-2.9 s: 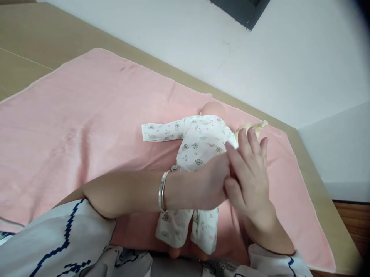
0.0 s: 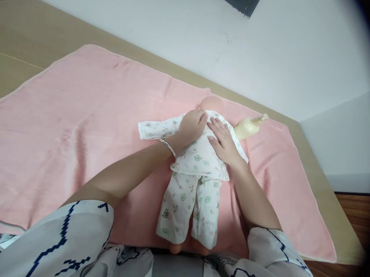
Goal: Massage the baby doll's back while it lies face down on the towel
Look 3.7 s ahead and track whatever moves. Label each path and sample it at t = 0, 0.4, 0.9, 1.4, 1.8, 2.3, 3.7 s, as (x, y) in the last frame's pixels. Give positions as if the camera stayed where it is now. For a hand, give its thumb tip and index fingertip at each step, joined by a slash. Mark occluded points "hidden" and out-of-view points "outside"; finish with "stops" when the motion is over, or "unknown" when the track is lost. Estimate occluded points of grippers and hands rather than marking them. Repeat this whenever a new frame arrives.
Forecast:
left hand: (204, 114)/(208, 120) (202, 116)/(206, 120) (201, 118)/(207, 118) (210, 134)/(211, 123) (209, 129)/(206, 118) (208, 128)/(204, 116) (211, 133)/(206, 115)
right hand: (209, 137)/(206, 123) (202, 144)/(199, 130) (205, 144)/(199, 130) (217, 131)/(221, 121) (214, 138)/(212, 126) (211, 140)/(212, 126) (217, 138)/(212, 127)

